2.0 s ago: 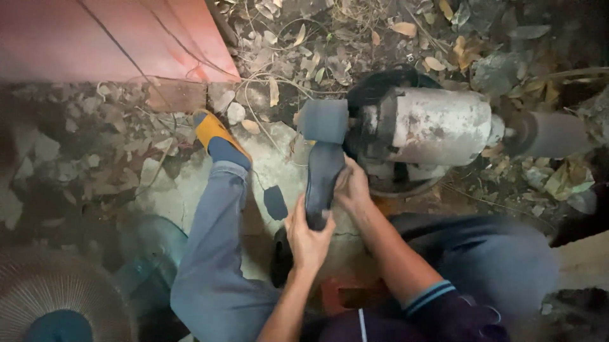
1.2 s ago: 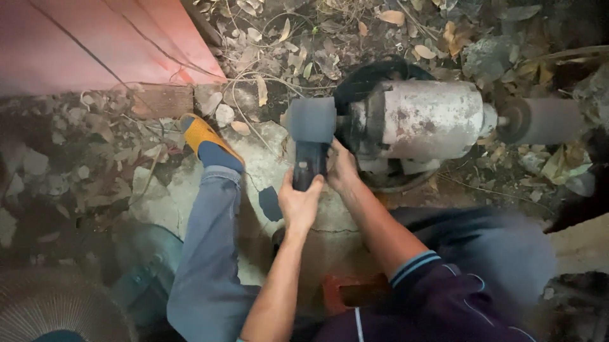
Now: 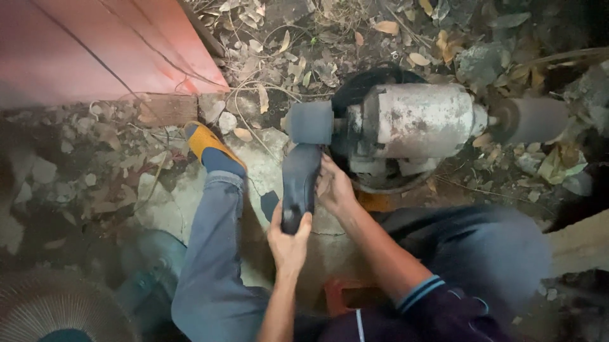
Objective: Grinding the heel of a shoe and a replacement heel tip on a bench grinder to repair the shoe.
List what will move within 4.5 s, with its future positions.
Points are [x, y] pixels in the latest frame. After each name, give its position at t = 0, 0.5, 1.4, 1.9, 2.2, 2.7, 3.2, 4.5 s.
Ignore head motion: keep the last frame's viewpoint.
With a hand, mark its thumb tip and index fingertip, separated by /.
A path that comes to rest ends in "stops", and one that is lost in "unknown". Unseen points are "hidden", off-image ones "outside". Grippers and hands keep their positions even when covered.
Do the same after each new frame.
black heeled shoe: [300, 185] [301, 173] [304, 170] [307, 166] [299, 177] [297, 187] [301, 176] [306, 183]
left hand: [312, 214]/[287, 201] [313, 190]/[290, 183] [311, 182]/[295, 179] [316, 175]/[302, 176] [302, 192]/[283, 189] [297, 208]/[285, 203] [307, 188]/[282, 184] [314, 208]/[291, 194]
right hand: [319, 160]/[314, 150] [320, 151]/[315, 144] [321, 148]/[319, 144] [325, 144]/[323, 138] [319, 152]/[319, 145] [316, 157]/[317, 149] [323, 148]/[327, 145] [327, 152]/[324, 144]

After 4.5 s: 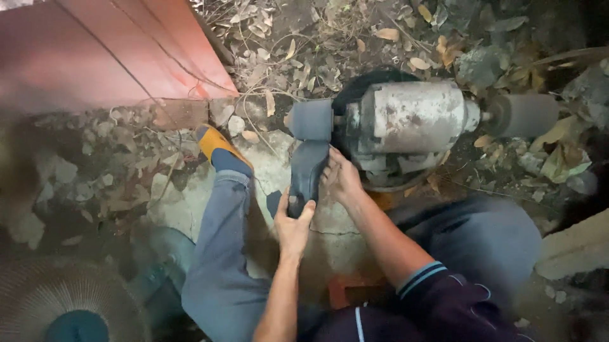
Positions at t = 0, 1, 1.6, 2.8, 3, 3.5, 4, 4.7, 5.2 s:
black heeled shoe: [306, 176] [297, 198] [292, 237] [327, 243] [325, 239] [335, 244] stops
flat black rubber sole piece: [273, 201] [273, 201] [273, 201] [273, 199] [275, 200] [297, 185] [320, 166] [316, 156] [312, 172]
left hand: [314, 200]/[293, 188] [300, 236]/[277, 216] [289, 276]/[259, 255] [279, 202]/[263, 201] [284, 205]/[263, 202] [307, 193]/[281, 172] [315, 182]/[309, 179] [309, 162]/[302, 158] [305, 188]/[297, 183]
right hand: [328, 149]/[325, 143] [323, 161]/[314, 165] [311, 182]/[298, 186] [312, 218]/[320, 214] [315, 210]/[321, 208] [316, 177]/[318, 179] [323, 164]/[329, 152] [320, 156]/[329, 146] [315, 179]/[313, 153]

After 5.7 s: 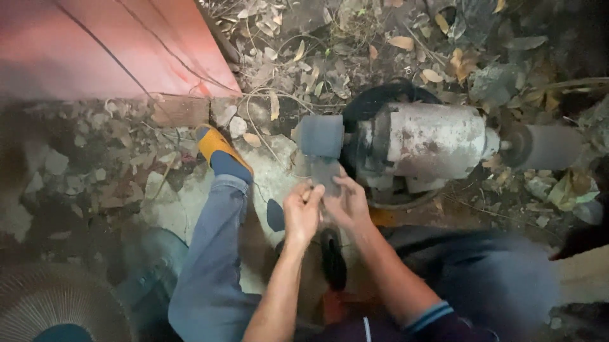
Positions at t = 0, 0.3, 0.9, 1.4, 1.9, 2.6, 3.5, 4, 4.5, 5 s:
flat black rubber sole piece: [325, 176] [322, 166] [323, 164] [326, 164] [322, 173] [325, 171] [330, 168] [330, 163] [314, 178] [317, 171]
left hand: [320, 188]/[319, 189] [316, 170]/[318, 171] [311, 167]/[316, 166] [317, 168]/[321, 170] [312, 190]/[312, 192] [317, 187]/[314, 182] [322, 173]/[327, 173] [318, 161]/[324, 172] [306, 197]/[302, 197] [307, 177]/[301, 174]
right hand: [332, 179]/[330, 159] [331, 166]/[328, 152] [322, 166]/[320, 169] [328, 173]/[328, 163] [321, 181]/[322, 157] [325, 185]/[325, 161] [330, 176]/[326, 172] [326, 166]/[331, 168] [320, 191]/[321, 183] [325, 176]/[323, 161]

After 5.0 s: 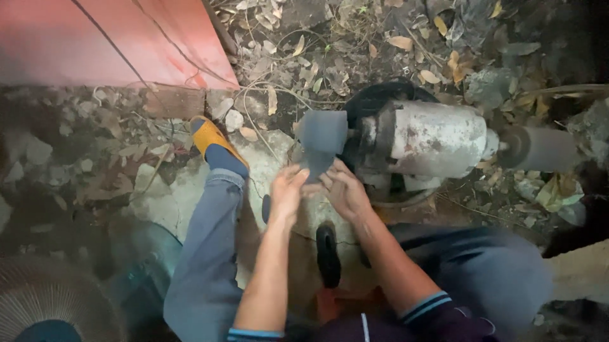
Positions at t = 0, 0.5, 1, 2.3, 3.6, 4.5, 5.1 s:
flat black rubber sole piece: [317, 165] [326, 164] [318, 174] [328, 171] [305, 187] [332, 173] [329, 170]
left hand: [307, 171]/[301, 168] [316, 177]/[310, 170] [313, 196]/[303, 188] [323, 189]/[318, 179] [298, 199]/[285, 191] [330, 157]/[325, 161] [328, 161]/[328, 169]
right hand: [326, 171]/[323, 155] [325, 172]/[326, 150] [315, 192]/[323, 167] [330, 171]/[330, 153] [307, 189]/[305, 177] [335, 170]/[332, 168] [330, 181]/[332, 182]

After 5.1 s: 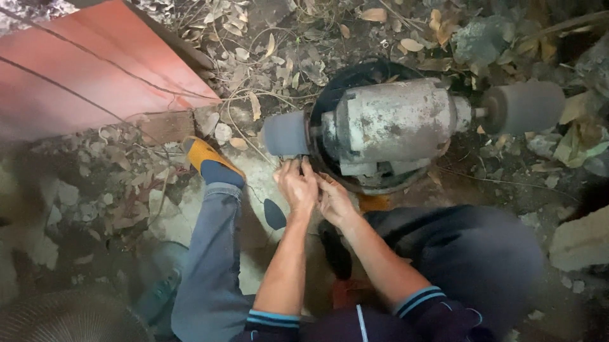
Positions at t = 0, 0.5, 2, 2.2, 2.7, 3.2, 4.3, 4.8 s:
flat black rubber sole piece: [309, 166] [307, 169] [315, 162] [312, 162] [299, 169] [287, 181] [298, 173] [291, 184]
left hand: [304, 159]/[306, 167] [302, 169]/[305, 180] [300, 163]/[304, 169] [300, 166]/[304, 173] [291, 178]/[294, 174] [283, 201]/[284, 200] [294, 183]/[296, 178] [290, 207]/[289, 205]
right hand: [314, 176]/[317, 177] [311, 183]/[316, 183] [321, 158]/[326, 165] [321, 158]/[326, 163] [310, 160]/[317, 161] [296, 166]/[301, 162] [307, 155]/[311, 158] [293, 164]/[298, 164]

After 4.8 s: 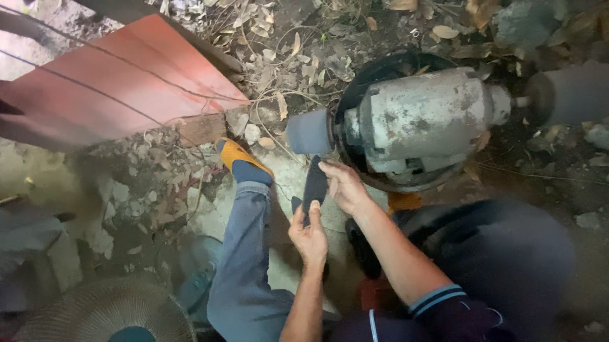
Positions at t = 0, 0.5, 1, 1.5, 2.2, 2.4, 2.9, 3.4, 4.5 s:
flat black rubber sole piece: [315, 183] [335, 159] [317, 177] [326, 187] [332, 172] [330, 169] [325, 165] [319, 172] [335, 167]
left hand: [314, 206]/[313, 203] [323, 161]/[326, 167] [313, 191]/[318, 194] [315, 178]/[316, 189] [324, 163]/[326, 170] [322, 164]/[326, 169] [319, 169]/[322, 181] [317, 183]/[322, 188] [323, 157]/[324, 164]
right hand: [317, 163]/[321, 163] [343, 153]/[344, 158] [322, 156]/[328, 162] [324, 164]/[320, 158] [338, 177]/[337, 179] [338, 174]/[339, 176] [330, 162]/[333, 162] [326, 163]/[329, 160] [339, 164]/[341, 168]

